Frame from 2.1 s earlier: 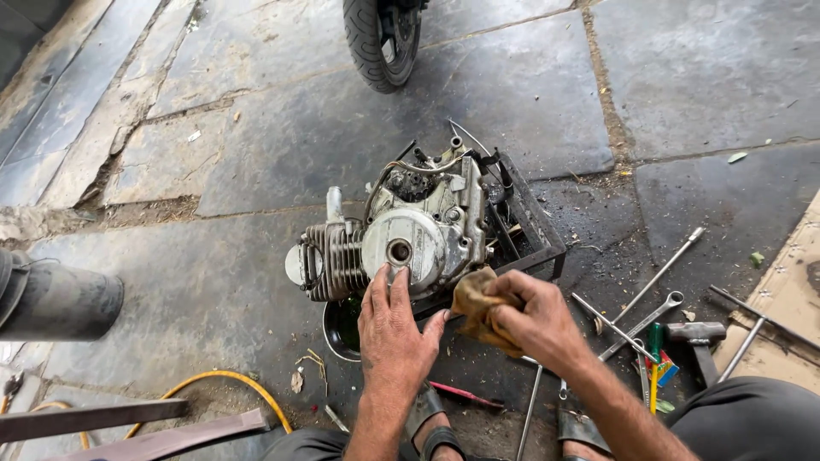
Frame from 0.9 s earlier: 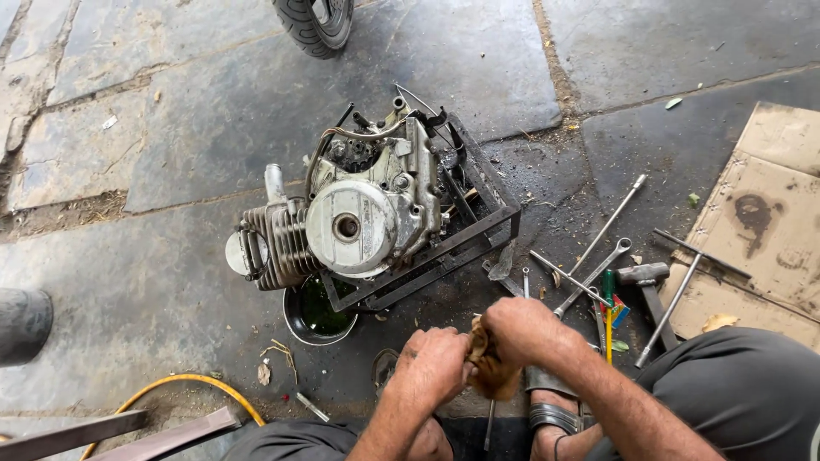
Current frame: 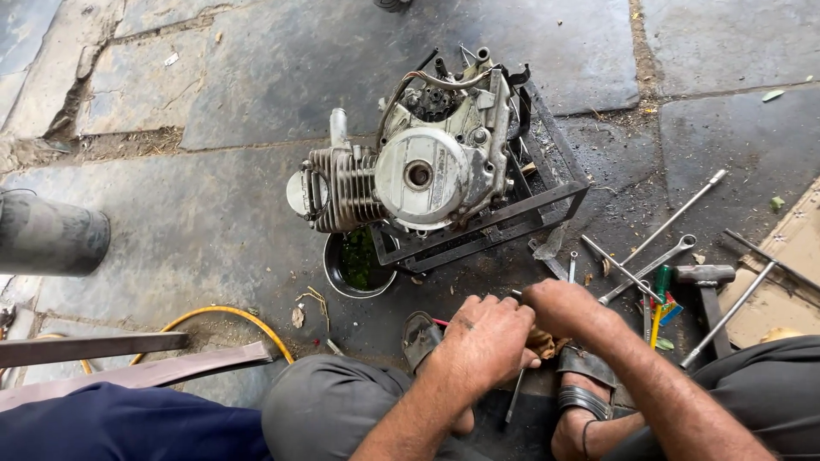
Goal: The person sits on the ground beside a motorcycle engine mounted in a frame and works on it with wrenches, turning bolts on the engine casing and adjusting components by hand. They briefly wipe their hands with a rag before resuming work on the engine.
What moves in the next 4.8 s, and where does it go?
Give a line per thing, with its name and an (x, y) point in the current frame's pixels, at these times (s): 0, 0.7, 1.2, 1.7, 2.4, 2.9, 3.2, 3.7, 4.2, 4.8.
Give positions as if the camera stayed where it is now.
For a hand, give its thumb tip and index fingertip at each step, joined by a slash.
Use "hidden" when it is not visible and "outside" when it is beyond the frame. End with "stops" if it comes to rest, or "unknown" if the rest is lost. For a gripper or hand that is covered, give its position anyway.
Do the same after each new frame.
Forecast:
orange-brown rag: (543, 342) (508, 334) stops
silver double-ended ring wrench: (571, 270) (571, 270) (571, 270) (572, 273) (555, 268) (390, 277) (359, 290) (308, 268) (383, 277) (384, 278)
left hand: (537, 368)/(518, 325) (378, 218)/(376, 214) (386, 218)/(384, 215) (384, 219)/(386, 208) (384, 232)/(375, 212) (385, 208)/(382, 205) (393, 210)/(387, 209) (380, 213)/(383, 208) stops
right hand: (529, 321)/(530, 314) (546, 283)/(562, 279) (626, 251)/(635, 250) (566, 288)/(579, 286) (568, 239)/(550, 248) (376, 263)/(380, 275) (356, 236)/(351, 246) (352, 227)/(318, 234) (395, 236)/(377, 261) (375, 266)/(371, 267)

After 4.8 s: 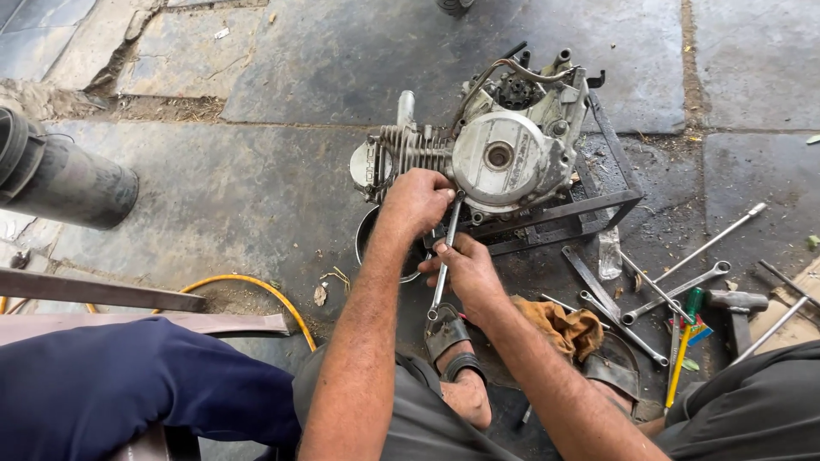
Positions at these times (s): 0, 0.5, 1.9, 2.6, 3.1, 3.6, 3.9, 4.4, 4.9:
silver double-ended ring wrench: (446, 256) (433, 253) (463, 258) (535, 313) (519, 328) (517, 329) (519, 330) (510, 330) (508, 328)
left hand: (451, 196)/(448, 192) (445, 191)/(444, 188) (445, 198)/(436, 193) (459, 208)/(454, 201) (454, 211)/(450, 206) stops
right hand: (438, 244)/(431, 246) (426, 249)/(421, 249) (453, 250)/(448, 263) (520, 307)/(520, 320) (503, 321)/(500, 324) (502, 319)/(499, 320) (502, 318)/(499, 318) (506, 312)/(496, 311) (504, 311)/(493, 309)

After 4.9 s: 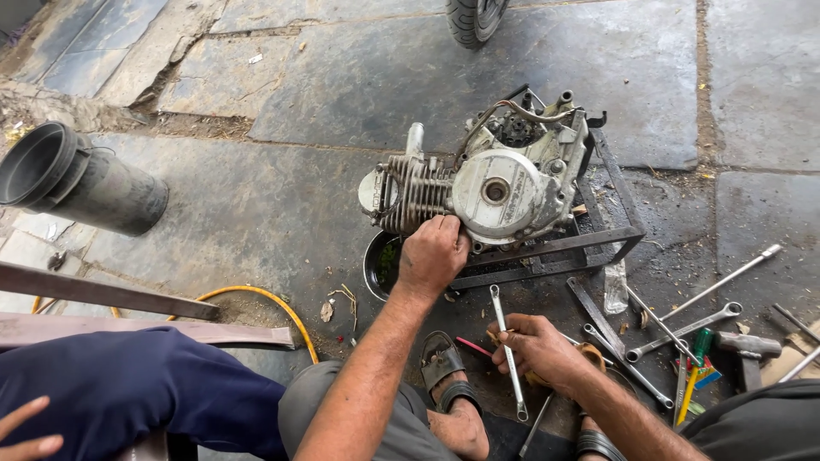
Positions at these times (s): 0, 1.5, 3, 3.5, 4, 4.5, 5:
silver double-ended ring wrench: (509, 352) (450, 280) (445, 233) (490, 298) (528, 337) (527, 337) (518, 338)
left hand: (459, 231)/(455, 232) (429, 188)/(417, 188) (429, 192)/(421, 191) (463, 222)/(454, 216) (464, 230)/(461, 228) (467, 229)/(462, 233) (468, 230)/(465, 225)
right hand: (503, 335)/(495, 332) (449, 251)/(439, 258) (430, 233)/(417, 236) (477, 300)/(482, 319) (519, 340)/(515, 348) (516, 339)/(519, 354) (509, 342)/(511, 356)

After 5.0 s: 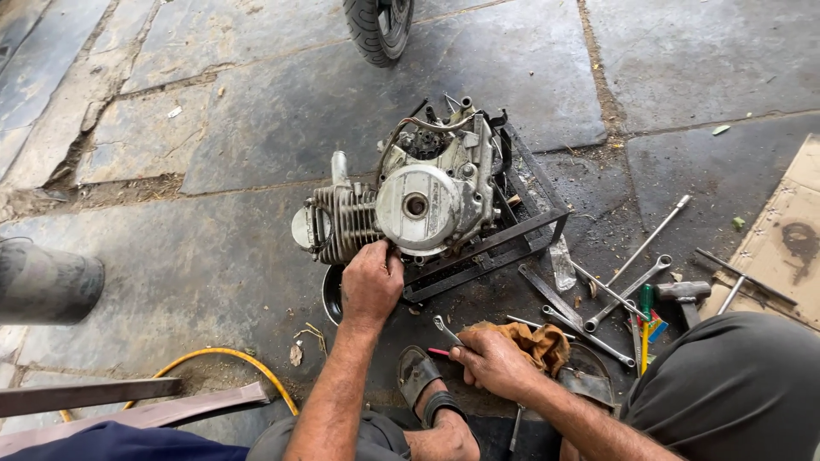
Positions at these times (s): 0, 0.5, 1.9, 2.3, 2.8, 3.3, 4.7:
silver double-ended ring wrench: (461, 344) (471, 359) hidden (319, 277) (430, 295) (428, 341) (427, 348)
right hand: (452, 350)/(459, 363) (450, 352)/(458, 366) (367, 279)/(358, 278) (363, 250)/(348, 255) (406, 276)/(407, 287) (415, 326)/(412, 335) (417, 329)/(415, 337)

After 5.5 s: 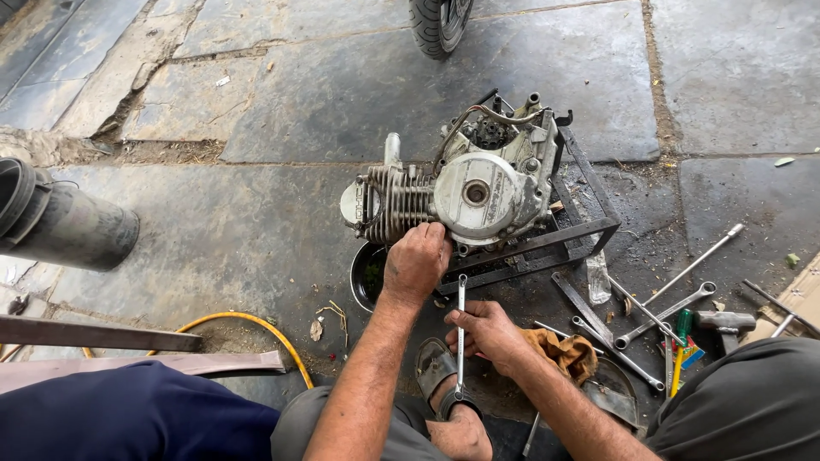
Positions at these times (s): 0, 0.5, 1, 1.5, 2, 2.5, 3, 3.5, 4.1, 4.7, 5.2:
silver double-ended ring wrench: (461, 336) (441, 314) (459, 297) (479, 280) (417, 276) (370, 258) (469, 272) (472, 311) (512, 334) stops
left hand: (444, 238)/(438, 236) (440, 228)/(440, 227) (441, 227)/(439, 223) (442, 228)/(439, 226) (441, 234)/(438, 224) (445, 226)/(438, 217) (438, 226)/(432, 224) (446, 238)/(441, 228) (446, 233)/(444, 237) (449, 235)/(446, 231) (450, 236)/(446, 238)
right hand: (454, 314)/(448, 321) (442, 298)/(431, 298) (418, 245)/(406, 247) (456, 267)/(451, 272) (414, 273)/(405, 276) (415, 238)/(401, 242) (458, 269)/(451, 274) (462, 308)/(459, 322) (506, 342)/(500, 349) (500, 338)/(500, 352) (501, 339)/(497, 344)

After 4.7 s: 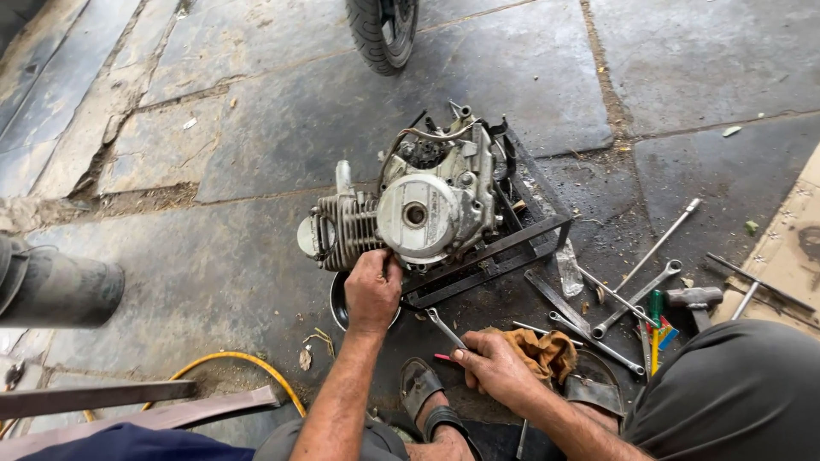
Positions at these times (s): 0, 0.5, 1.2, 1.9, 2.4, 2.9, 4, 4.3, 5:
silver double-ended ring wrench: (461, 344) (464, 346) (459, 347) (468, 351) (469, 352) (462, 352) (441, 350) (388, 315) (314, 297)
right hand: (455, 353)/(457, 366) (457, 353)/(456, 358) (451, 352)/(451, 365) (460, 345)/(449, 347) (458, 343)/(449, 347) (452, 343)/(443, 348) (436, 332)/(425, 342) (385, 300)/(379, 301) (351, 266)/(339, 266)

